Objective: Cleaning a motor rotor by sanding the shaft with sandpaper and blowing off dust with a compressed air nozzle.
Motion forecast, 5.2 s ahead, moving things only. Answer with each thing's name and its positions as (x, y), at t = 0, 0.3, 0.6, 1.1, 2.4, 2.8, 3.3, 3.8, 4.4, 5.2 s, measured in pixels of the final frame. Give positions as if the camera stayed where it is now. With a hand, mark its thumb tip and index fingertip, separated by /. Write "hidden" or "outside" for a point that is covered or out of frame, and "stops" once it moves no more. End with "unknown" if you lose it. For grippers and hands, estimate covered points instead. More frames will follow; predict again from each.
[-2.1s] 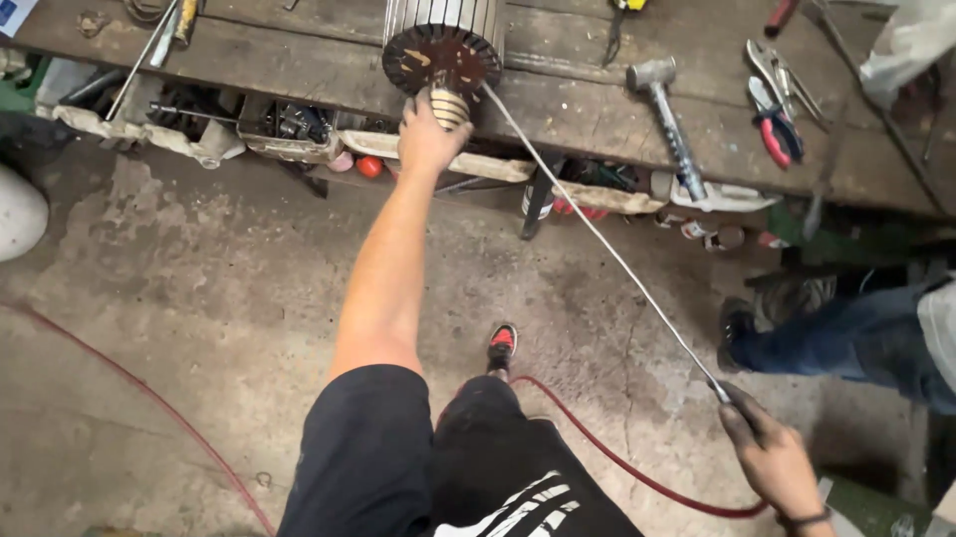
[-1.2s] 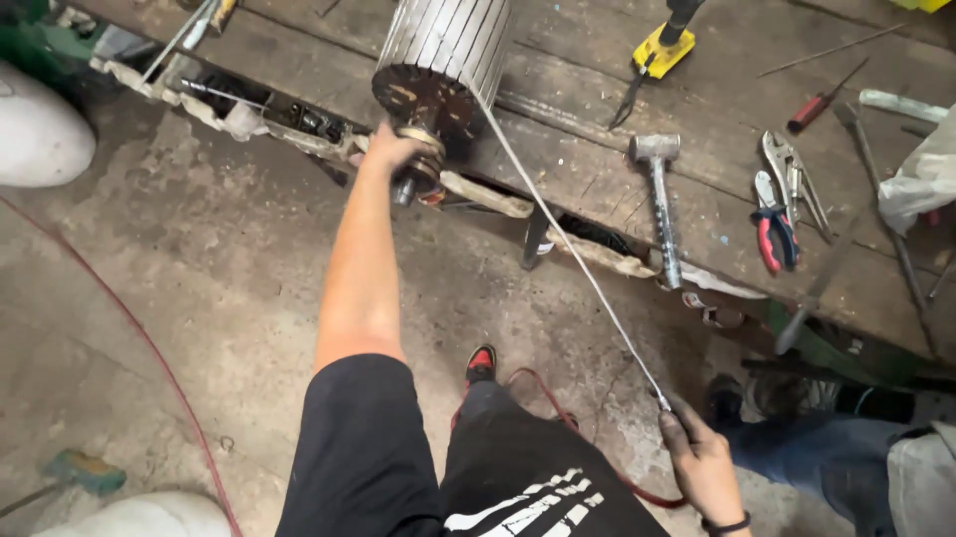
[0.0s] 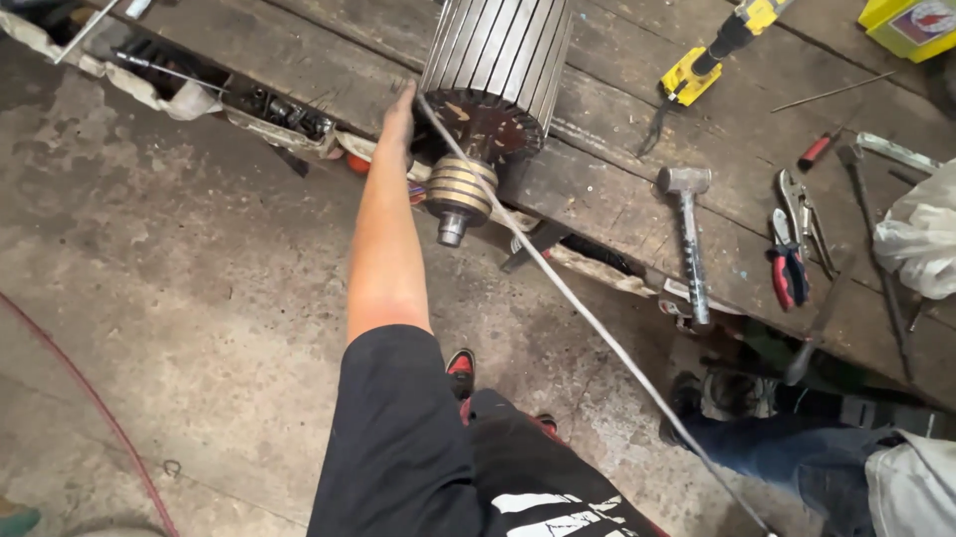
slotted metal motor rotor: (484, 101) (485, 100) (485, 98) (500, 108) (491, 121) (467, 109) (442, 103) (431, 94) (379, 54) (380, 45)
long compressed air nozzle with red hose: hidden hidden (602, 341) (625, 352) (615, 371) (602, 353) (568, 352) (605, 313) (583, 254) (581, 234)
left hand: (414, 79)/(420, 89) (413, 57)/(410, 77) (424, 60)/(409, 69) (489, 66)/(466, 42) (499, 67)/(471, 41) (445, 47)/(422, 36) (432, 51)/(404, 34) (425, 52)/(398, 41) (466, 90)/(473, 41) (447, 102)/(446, 82)

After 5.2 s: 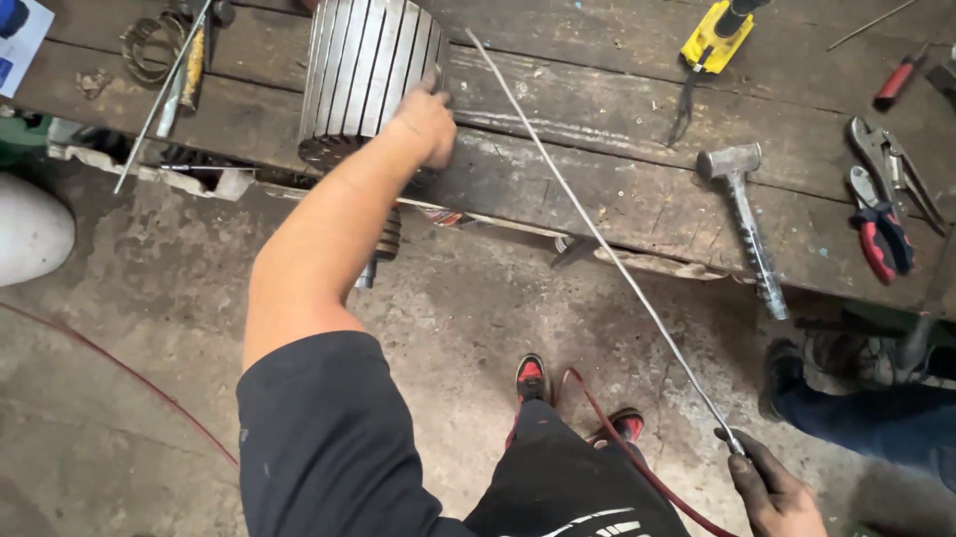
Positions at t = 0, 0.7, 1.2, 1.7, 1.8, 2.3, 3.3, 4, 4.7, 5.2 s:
slotted metal motor rotor: (369, 112) (371, 118) (374, 129) (376, 139) (379, 140) (378, 142) (391, 157) (388, 150) (444, 153) (484, 144)
long compressed air nozzle with red hose: (609, 251) (565, 275) (584, 358) (560, 307) (576, 343) (554, 258) (652, 364) (581, 369) hidden hidden
left hand: (445, 147)/(441, 125) (384, 44)/(336, 16) (399, 73)/(353, 41) (384, 68)/(339, 58) (380, 68)/(335, 62) (414, 93)/(373, 62) (373, 105)/(342, 90) (347, 215)/(353, 215) (429, 221)/(405, 211) (452, 199)/(458, 200)
right hand: (735, 459)/(725, 434) (697, 475)/(689, 447) outside/(716, 521) (698, 499)/(687, 473) (722, 529)/(710, 505) (670, 443)/(658, 419) outside/(760, 527) (720, 502)/(710, 475) unknown

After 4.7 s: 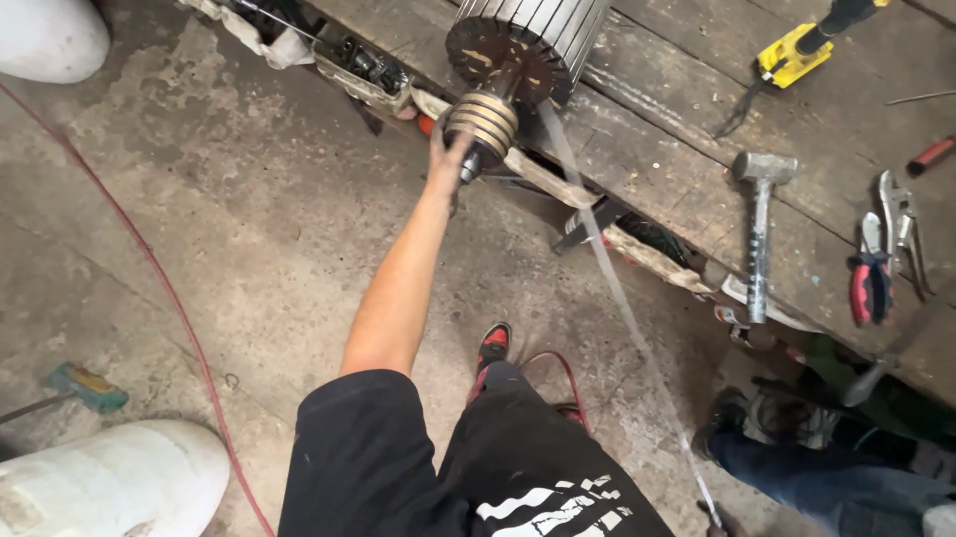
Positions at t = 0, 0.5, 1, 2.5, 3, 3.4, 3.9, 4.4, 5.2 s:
slotted metal motor rotor: (512, 54) (550, 62) (575, 73) (575, 44) (568, 45) (559, 55) (545, 64) (548, 64) (567, 55)
long compressed air nozzle with red hose: hidden hidden hidden (662, 288) (643, 303) (630, 313) (614, 326) (593, 301) (616, 302)
left hand: (477, 111)/(453, 103) (503, 102)/(505, 113) (535, 116)/(525, 113) outside (558, 1)/outside (539, 48)/(496, 15) (522, 96)/(501, 93) (522, 97)/(483, 59) (551, 148)/(581, 106)

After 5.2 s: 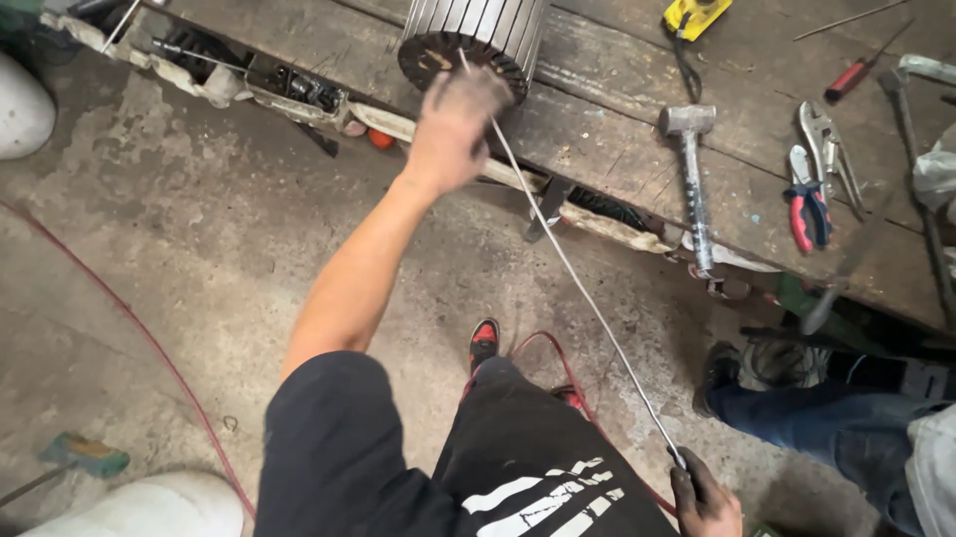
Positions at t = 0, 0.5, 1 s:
slotted metal motor rotor: (469, 45) (463, 22) (481, 24)
left hand: (475, 137)/(493, 91) (548, 114)/(521, 98) (570, 137)/(527, 123)

